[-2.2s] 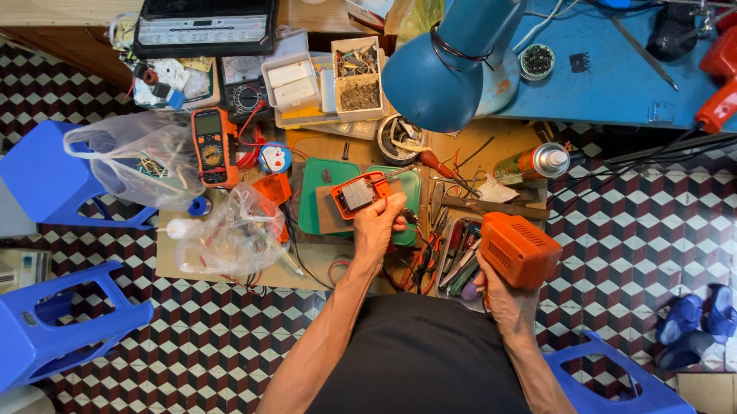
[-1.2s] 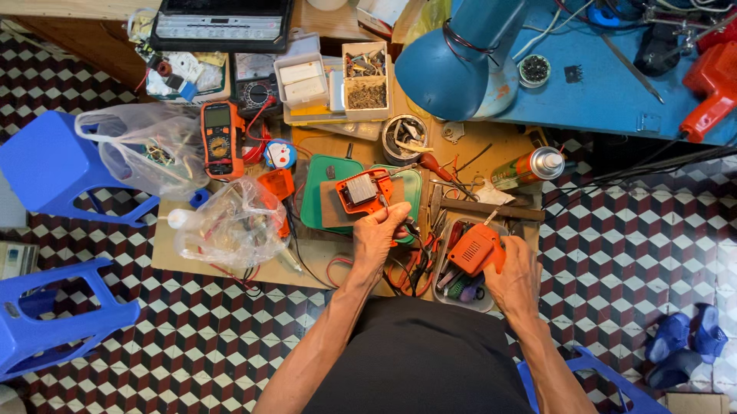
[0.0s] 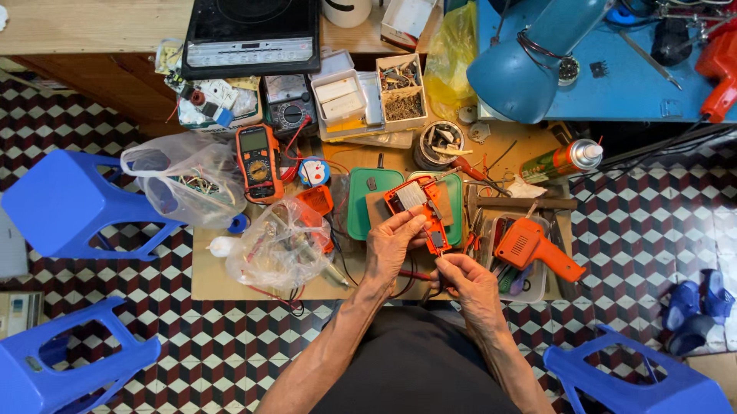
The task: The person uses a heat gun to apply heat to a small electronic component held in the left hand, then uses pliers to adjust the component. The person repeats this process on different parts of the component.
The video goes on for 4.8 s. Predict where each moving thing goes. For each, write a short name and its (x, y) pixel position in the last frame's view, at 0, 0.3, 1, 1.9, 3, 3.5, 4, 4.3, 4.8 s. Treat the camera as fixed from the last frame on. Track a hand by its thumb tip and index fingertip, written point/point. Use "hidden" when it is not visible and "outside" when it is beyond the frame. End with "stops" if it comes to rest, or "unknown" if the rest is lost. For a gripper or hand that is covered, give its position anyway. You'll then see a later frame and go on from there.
small switch with wires: (436, 240) (433, 242) (441, 252) (444, 251) (434, 253) (431, 255) stops
left hand: (421, 219)/(423, 209) (405, 215)/(416, 214) (410, 213)/(430, 215) (393, 214)/(409, 211) (410, 225)/(415, 225) (411, 228)/(417, 223) (407, 226)/(416, 227) (403, 224)/(413, 225) (395, 226)/(405, 222)
right hand: (445, 263)/(436, 263) (434, 266)/(428, 264) (442, 275)/(431, 271) (438, 270)/(429, 265) (434, 272)/(422, 268) (431, 274)/(420, 270) stops

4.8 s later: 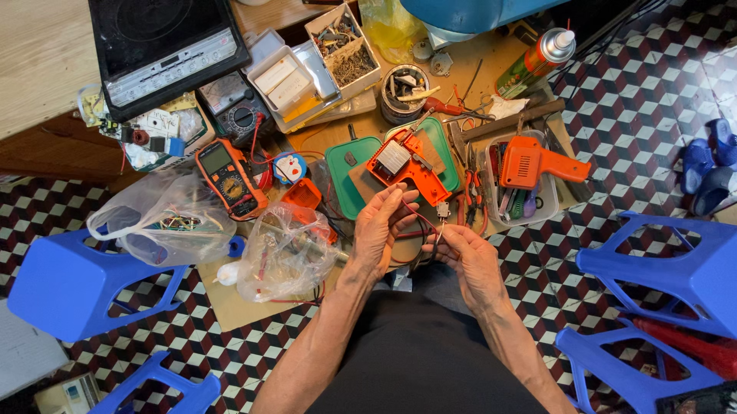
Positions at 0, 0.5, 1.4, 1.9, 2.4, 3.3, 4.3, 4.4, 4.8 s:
opened orange soldering gun with exposed transformer: (403, 162) (403, 162) (403, 162) (403, 162) (406, 177) stops
small switch with wires: (442, 212) (445, 210) (430, 178) (430, 189) (419, 193) (416, 188) (421, 184) stops
left hand: (395, 193)/(403, 186) (386, 199)/(387, 195) (390, 199)/(388, 196) (438, 200)/(439, 198) (425, 197)/(421, 194) (416, 197)/(422, 197) (405, 203)/(413, 207) (405, 203)/(414, 207) (402, 200)/(412, 200)
right hand: (450, 230)/(436, 230) (453, 227)/(440, 228) (465, 185)/(455, 180) (463, 208)/(453, 203) (457, 217)/(458, 226) stops

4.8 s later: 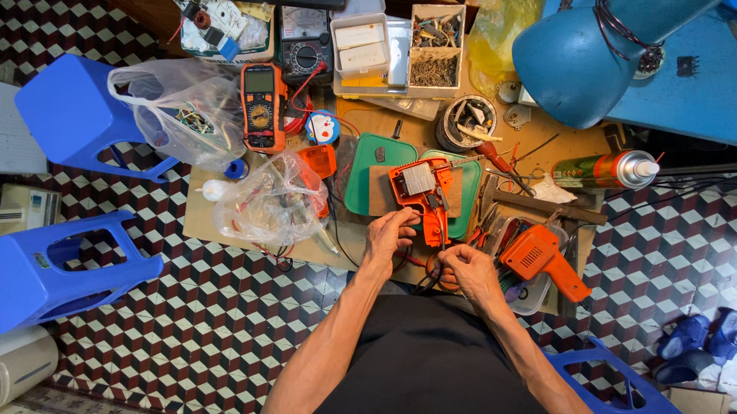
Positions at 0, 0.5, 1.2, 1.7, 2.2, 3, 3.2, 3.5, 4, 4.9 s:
orange soldering gun: (538, 254) (538, 254) (538, 254) (538, 254) (538, 254) (538, 254) (530, 256) (524, 253) (526, 254) (525, 240)
left hand: (406, 209)/(415, 214) (408, 209)/(405, 210) (414, 204)/(412, 210) (415, 203)/(410, 207) (413, 203)/(409, 208) (438, 209)/(431, 213) (453, 212)/(450, 210) (451, 205)/(449, 200) (454, 201)/(448, 200) (449, 193)/(445, 195)
right hand: (442, 252)/(440, 260) (441, 253)/(440, 259) (439, 250)/(436, 261) (441, 247)/(434, 258) (442, 250)/(435, 260) (502, 261)/(502, 256) (543, 280)/(567, 252) (540, 278)/(559, 249) (544, 282)/(556, 254) (494, 250)/(506, 232)

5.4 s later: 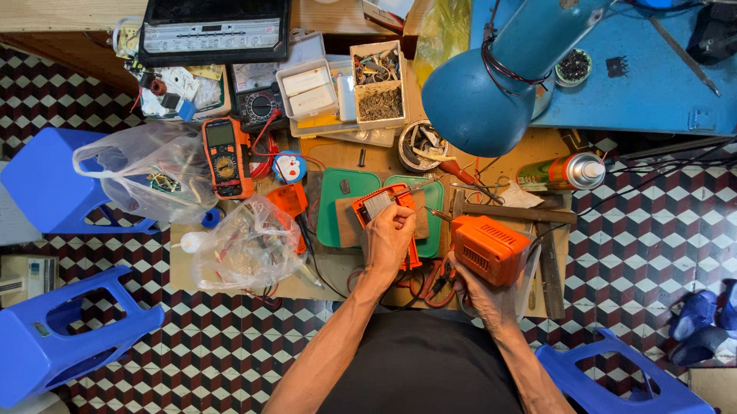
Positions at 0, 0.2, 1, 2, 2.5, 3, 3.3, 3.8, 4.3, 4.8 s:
right hand: (451, 262)/(463, 243) (452, 265)/(461, 249) (453, 265)/(457, 260) (449, 265)/(455, 253) (451, 265)/(456, 252) (451, 263)/(456, 258) stops

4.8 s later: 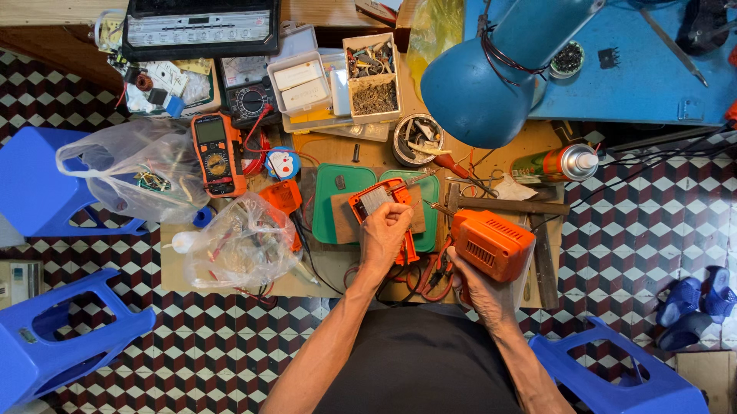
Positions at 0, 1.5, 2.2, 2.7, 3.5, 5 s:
orange soldering gun: (492, 244) (487, 242) (482, 241) (484, 243) (493, 252) (495, 262)
left hand: (409, 211)/(407, 211) (407, 210)/(406, 209) (407, 210)/(406, 209) (409, 209)/(406, 209) (404, 213)/(404, 211) (414, 239)/(400, 240)
right hand: (452, 256)/(456, 254) (452, 257)/(454, 253) (447, 259)/(458, 239) (448, 263)/(456, 244) (464, 269)/(468, 250) (462, 285)/(469, 263)

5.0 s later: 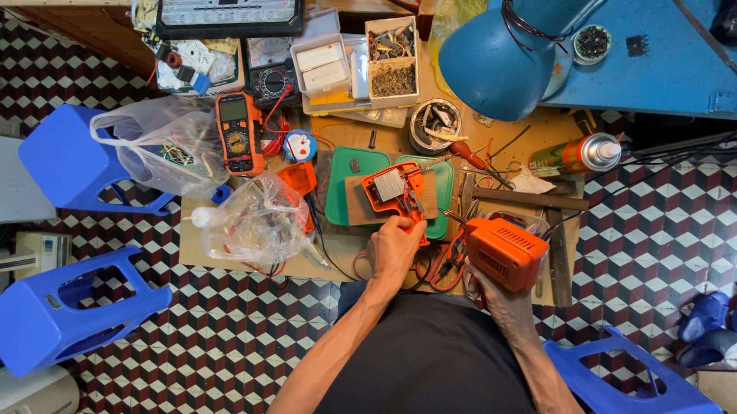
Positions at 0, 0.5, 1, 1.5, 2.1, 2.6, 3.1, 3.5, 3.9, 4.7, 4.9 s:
orange soldering gun: (504, 252) (505, 255) (506, 256) (536, 254) (533, 225) (523, 224) (541, 228) (550, 227) (547, 236) (537, 227) (536, 227)
small switch with wires: (409, 207) (410, 207) (407, 206) (421, 187) (436, 156) (424, 159) (432, 162) (446, 155) (449, 156) (437, 163) (437, 164)
left hand: (423, 225)/(410, 225) (415, 225)/(409, 226) (415, 221)/(409, 231) (428, 207)/(432, 205) (427, 171)/(429, 171) (414, 154)/(420, 165) (422, 158)/(420, 155) (434, 149)/(440, 145) (436, 151)/(444, 144) (436, 151)/(438, 147) (436, 152)/(438, 148)
right hand: (470, 272)/(478, 252) (472, 271)/(472, 262) (471, 273)/(473, 265) (493, 266)/(496, 252) (487, 238)/(492, 220) (479, 241)/(485, 224) (492, 242)/(495, 227) (507, 245)/(510, 220) (561, 251)/(505, 231) (492, 241)/(494, 229) (490, 242)/(492, 231)

